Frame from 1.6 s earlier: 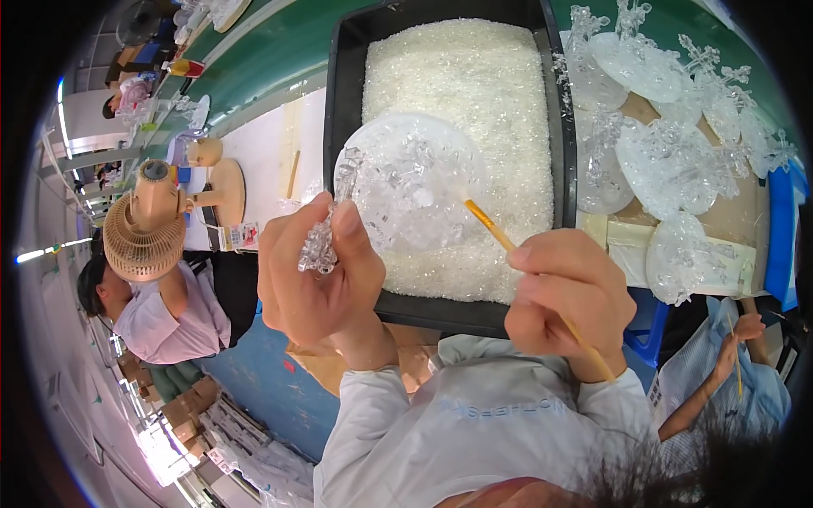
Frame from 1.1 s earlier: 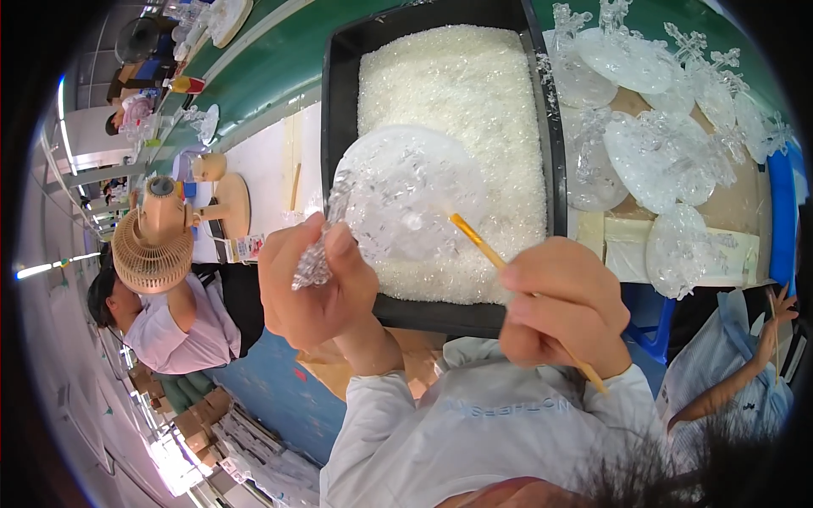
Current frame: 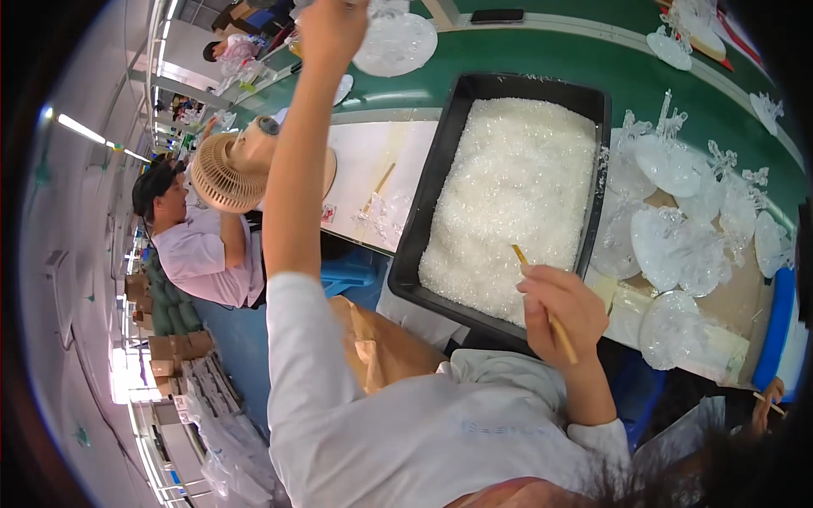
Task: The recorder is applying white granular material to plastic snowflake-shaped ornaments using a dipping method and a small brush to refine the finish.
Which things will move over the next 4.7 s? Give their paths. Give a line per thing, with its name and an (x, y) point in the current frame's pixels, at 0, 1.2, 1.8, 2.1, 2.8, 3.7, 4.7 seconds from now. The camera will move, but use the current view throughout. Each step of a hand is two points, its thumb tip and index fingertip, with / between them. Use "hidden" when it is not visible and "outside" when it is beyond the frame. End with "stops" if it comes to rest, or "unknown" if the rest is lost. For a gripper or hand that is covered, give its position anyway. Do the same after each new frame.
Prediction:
small yellow-handled brush: (544, 302) (550, 307) (563, 311) (545, 307) (545, 297) (544, 303) (550, 316)
clear plastic ornament with round base: (391, 38) (752, 169) stops
clear plastic ornament with round base: (385, 218) (348, 198) (421, 218) (449, 205) (468, 211) (480, 219) (489, 218)
left hand: outside/(361, 3) (343, 207)/(337, 202) (386, 215)/(376, 213) (412, 203)/(404, 204) (453, 214)/(442, 210) (466, 220)/(450, 210) (431, 217)/(420, 211)
right hand: (536, 288)/(535, 279) (550, 293)/(542, 287) (558, 311)/(566, 310) (544, 307)/(550, 304) (532, 292)/(534, 284) (539, 299)/(535, 295) (544, 310)/(543, 306)

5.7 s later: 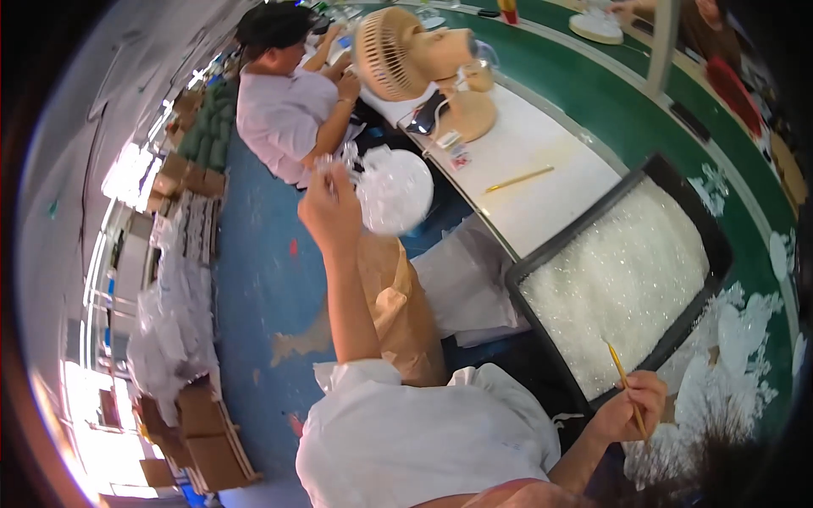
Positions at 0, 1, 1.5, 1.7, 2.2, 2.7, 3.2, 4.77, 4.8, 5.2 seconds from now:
small yellow-handled brush: (628, 387) (621, 388) (617, 359) (612, 369) (583, 416) (563, 423) (572, 421) (604, 374) (598, 371) (583, 364)
clear plastic ornament with round base: (709, 190) (709, 190) (709, 190) (754, 304) (753, 183) (656, 285) (652, 291) (621, 291) (625, 291) (634, 302)
left hand: (340, 162)/(338, 169) (370, 129)/(350, 110) (753, 229)/(762, 208) (752, 249)/(753, 242) (729, 129)/(732, 123) (661, 244)/(665, 257) (658, 279)/(646, 253) (604, 257)/(620, 231) (604, 257)/(621, 233) (625, 260)/(638, 263)
right hand: (630, 397)/(632, 393) (620, 374)/(620, 373) (616, 346)/(622, 339) (619, 351)/(628, 347) (589, 396)/(596, 395) (565, 407)/(570, 406) (570, 406)/(577, 407) (595, 360)/(600, 354) (588, 364)/(592, 357) (581, 356)/(583, 347)

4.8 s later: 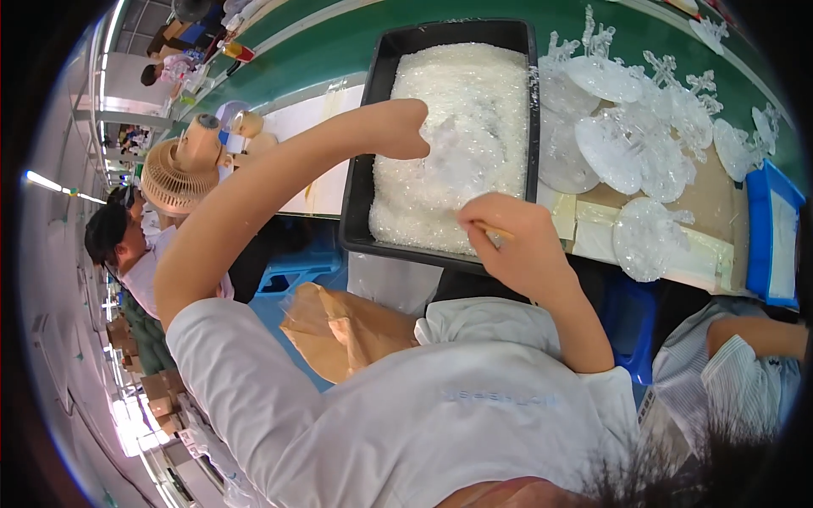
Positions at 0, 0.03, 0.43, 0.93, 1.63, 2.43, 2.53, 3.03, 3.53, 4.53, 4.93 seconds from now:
small yellow-handled brush: (490, 229) (483, 232) (466, 240) (474, 212) (558, 177) (509, 83) (508, 93) (524, 148) (498, 201) hidden hidden
clear plastic ornament with round base: (462, 152) (465, 149) (470, 150) (470, 153) (436, 153) (423, 118) (418, 122) (419, 117) (429, 101) (424, 110) (418, 114)
left hand: (414, 147)/(417, 114) (414, 147)/(419, 115) (425, 131)/(449, 119) (435, 125)/(446, 112) (380, 157)/(379, 146) (401, 158)/(391, 112) (405, 154)/(363, 103) (404, 155)/(375, 111) (393, 159)/(397, 129) (402, 152)/(394, 142) (398, 151)/(389, 140)
right hand: (469, 227)/(464, 219) (467, 236)/(461, 227) (460, 235)/(449, 227) (475, 212)/(464, 206) (551, 159)/(532, 153) (490, 96)/(463, 81) (489, 106)/(462, 88) (501, 134)/(474, 102) (497, 140)/(477, 88) (483, 171)/(427, 96) (491, 160)/(446, 90)

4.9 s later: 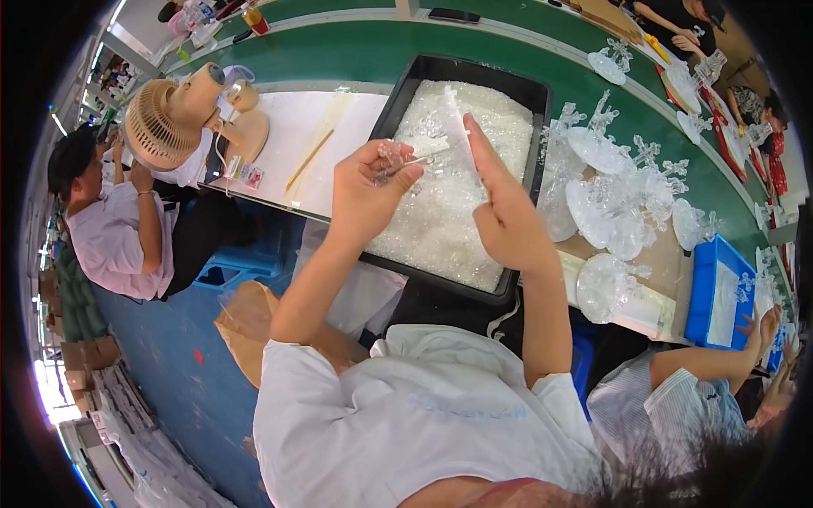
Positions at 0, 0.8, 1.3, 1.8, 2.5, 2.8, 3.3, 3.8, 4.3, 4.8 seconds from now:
small yellow-handled brush: hidden (516, 209) (522, 199) (532, 200) (548, 201) (555, 201) (509, 224) (489, 219) (481, 224) (479, 234)
clear plastic ornament with round base: (445, 140) (489, 129) (479, 121) (451, 114) (460, 110) (442, 96) (449, 146) (436, 145) stops
left hand: (416, 168)/(408, 155) (402, 143)/(423, 122) (423, 136)/(410, 100) (375, 125)/(373, 110) (384, 127)/(383, 116) (386, 117)/(372, 106) (424, 129)/(418, 118) (407, 144)/(402, 126) (406, 147)/(397, 133) (401, 148)/(393, 131)
right hand: (501, 199)/(484, 127) (514, 195)/(526, 121) (515, 187)/(522, 128) (536, 158)/(530, 98) (527, 182)/(504, 117) (577, 189)/(585, 143) (564, 257)/(546, 220) (487, 227)/(491, 213) (467, 241)/(477, 213) (467, 241)/(476, 224)

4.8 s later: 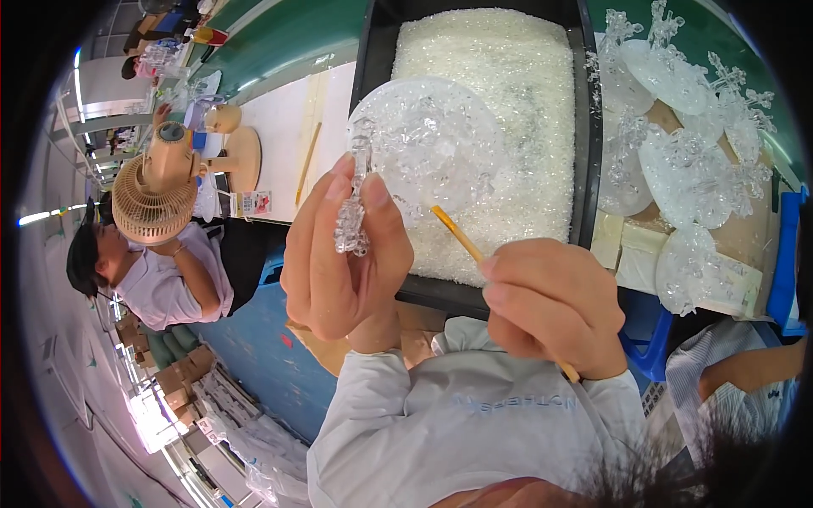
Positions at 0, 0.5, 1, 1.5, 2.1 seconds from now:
small yellow-handled brush: (503, 286) (498, 296) (501, 295) (503, 293) (508, 264)
left hand: (363, 176)/(332, 170) (353, 177)/(322, 175) (340, 172)/(312, 168) (337, 170)/(310, 170) (352, 181)/(319, 181)
right hand: (490, 292)/(494, 281) (478, 305)/(487, 291) (482, 311)/(495, 301) (483, 309)/(499, 293) (505, 269)/(507, 270)

